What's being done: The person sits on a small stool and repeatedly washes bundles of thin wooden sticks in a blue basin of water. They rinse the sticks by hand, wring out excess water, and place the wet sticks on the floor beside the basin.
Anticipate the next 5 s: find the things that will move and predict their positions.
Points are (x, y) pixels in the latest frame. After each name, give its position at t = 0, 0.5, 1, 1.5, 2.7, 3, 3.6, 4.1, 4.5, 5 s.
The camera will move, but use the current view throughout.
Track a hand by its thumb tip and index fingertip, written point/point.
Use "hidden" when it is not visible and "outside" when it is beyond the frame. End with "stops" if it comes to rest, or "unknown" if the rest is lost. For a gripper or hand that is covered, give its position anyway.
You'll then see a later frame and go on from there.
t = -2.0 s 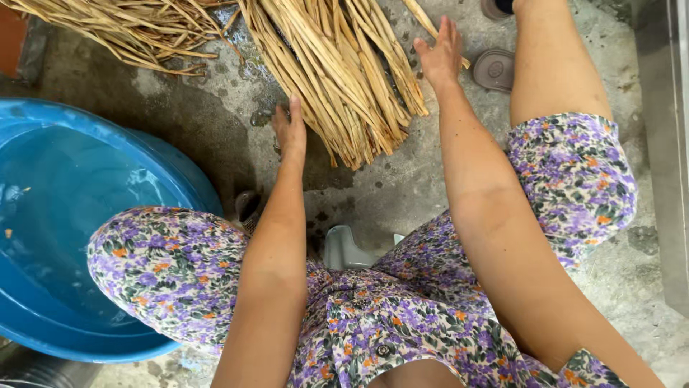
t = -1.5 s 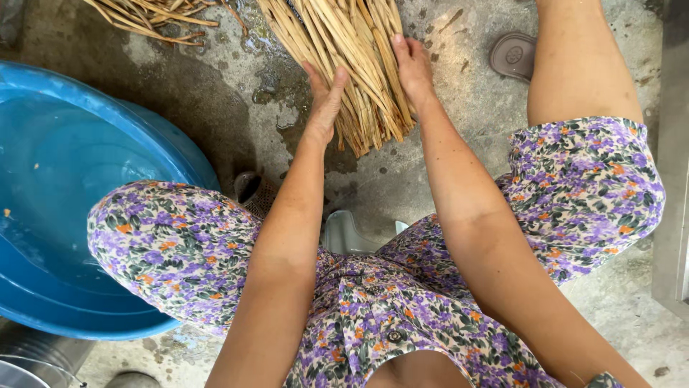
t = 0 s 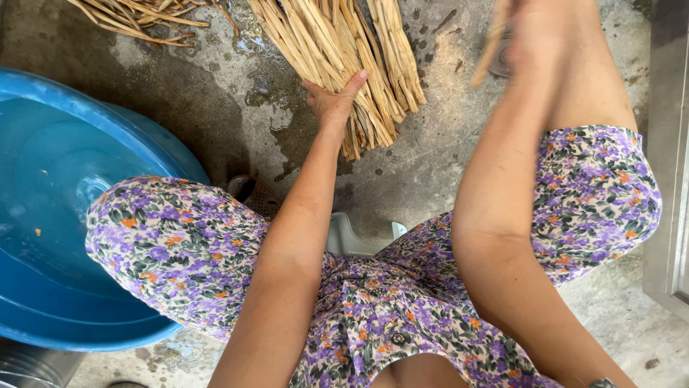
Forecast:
bundle of thin tan sticks: (334, 54) (333, 55) (332, 54) (336, 49) (340, 44) (342, 45) (331, 42) (326, 7) outside outside
single tan binding strand: (491, 43) (398, 26) hidden hidden hidden (398, 21) (424, 31) (309, 29) outside outside
left hand: (365, 73)/(302, 83) (360, 77)/(306, 84) (337, 75)/(318, 66) (324, 61)/(330, 65) (326, 47)/(321, 50) (331, 46)/(327, 51) (341, 54)/(308, 57) (341, 30)/(290, 20) outside outside
right hand: outside (398, 51)/(394, 61) (368, 57)/(360, 66) (378, 61)/(364, 67) (361, 43)/(341, 34) (361, 46)/(347, 33) (406, 37)/(397, 36) (339, 30)/(329, 13) outside outside

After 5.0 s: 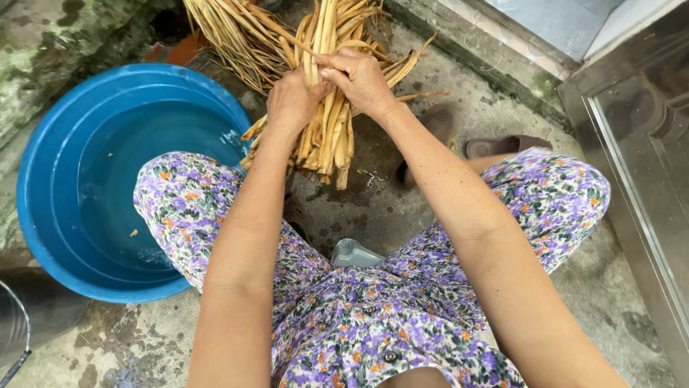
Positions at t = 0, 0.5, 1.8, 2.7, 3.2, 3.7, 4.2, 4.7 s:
bundle of thin tan sticks: (326, 81) (258, 109) (268, 160) (267, 147) (265, 146) (266, 147) (275, 152) (275, 156)
single tan binding strand: (301, 46) hidden (273, 166) (253, 145) (266, 159) (268, 154) (276, 162) (274, 164)
left hand: (331, 84)/(310, 74) (258, 103)/(229, 96) (268, 167)/(242, 165) (261, 147)/(252, 150) (260, 146)/(258, 147) (268, 137)/(261, 137) (266, 151)/(265, 149) (268, 153)/(262, 150)
right hand: (324, 71)/(317, 56) (234, 79)/(232, 77) (232, 151)/(245, 149) (230, 125)/(230, 133) (259, 142)/(261, 141) (251, 135)/(234, 119) (265, 145)/(275, 157) (255, 137)/(269, 129)

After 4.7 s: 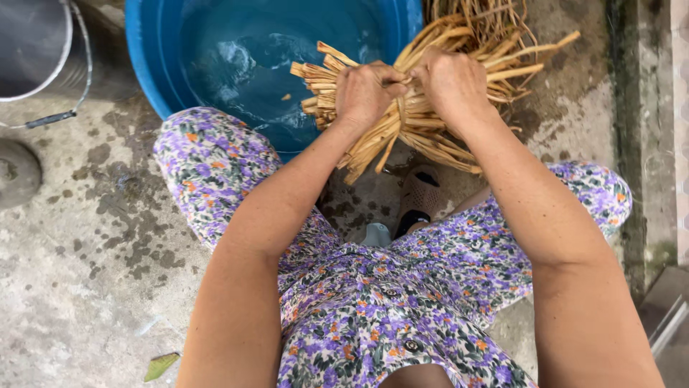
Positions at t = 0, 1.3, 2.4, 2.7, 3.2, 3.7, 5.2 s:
bundle of thin tan sticks: (409, 99) (402, 107) (400, 101) (402, 98) (405, 100) (400, 107) (213, 36)
single tan binding strand: (402, 106) (398, 114) (392, 105) (395, 101) (398, 113) (392, 118) hidden
left hand: (407, 92)/(402, 84) (391, 97)/(393, 66) (383, 113)/(384, 85) (382, 107)/(386, 96) (395, 115)/(386, 93) (382, 115)/(380, 111) (205, 70)/outside
right hand: (411, 69)/(427, 71) (391, 87)/(393, 78) (415, 102)/(409, 99) (401, 106)/(409, 102) (406, 103)/(403, 109) (403, 108)/(398, 113) (518, 49)/(511, 43)

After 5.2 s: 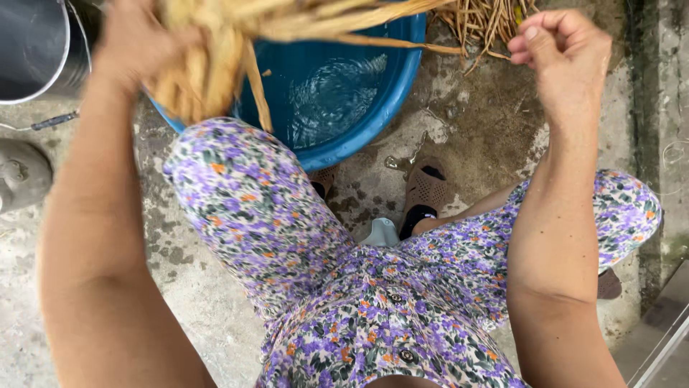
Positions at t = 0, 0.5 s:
bundle of thin tan sticks: (221, 27) (301, 59)
left hand: (214, 61)/outside (321, 95)/(299, 22)
right hand: (531, 30)/(524, 24) (492, 83)/(488, 77)

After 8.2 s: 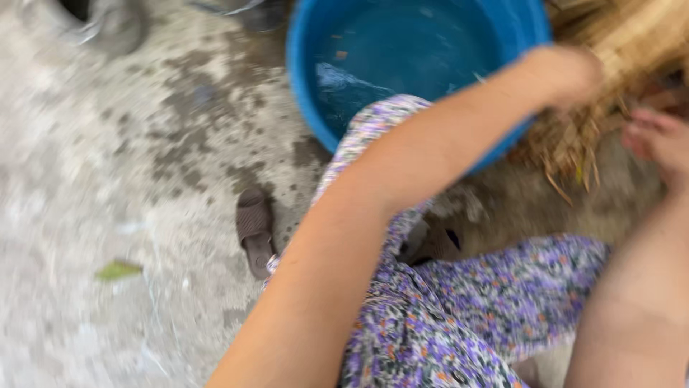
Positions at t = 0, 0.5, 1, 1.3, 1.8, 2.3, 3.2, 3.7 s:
bundle of thin tan sticks: (624, 48) (650, 35) (682, 17) stops

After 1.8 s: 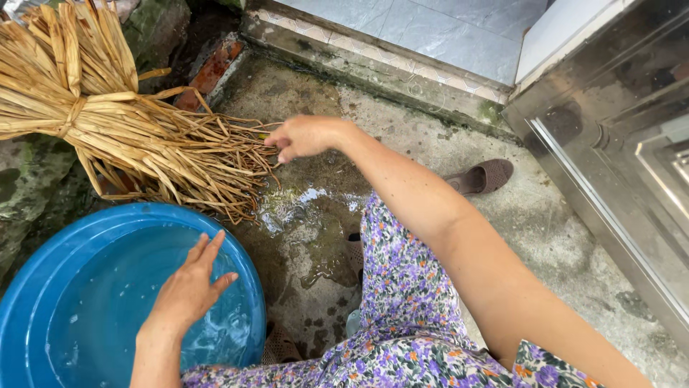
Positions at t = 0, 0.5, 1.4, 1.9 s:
left hand: (234, 275)/(220, 230) (246, 336)/(237, 291) (285, 271)/(265, 248) (258, 363)/(236, 315)
right hand: (279, 164)/(265, 142) (294, 214)/(267, 194) (301, 232)/(292, 192) (391, 249)/(405, 203)

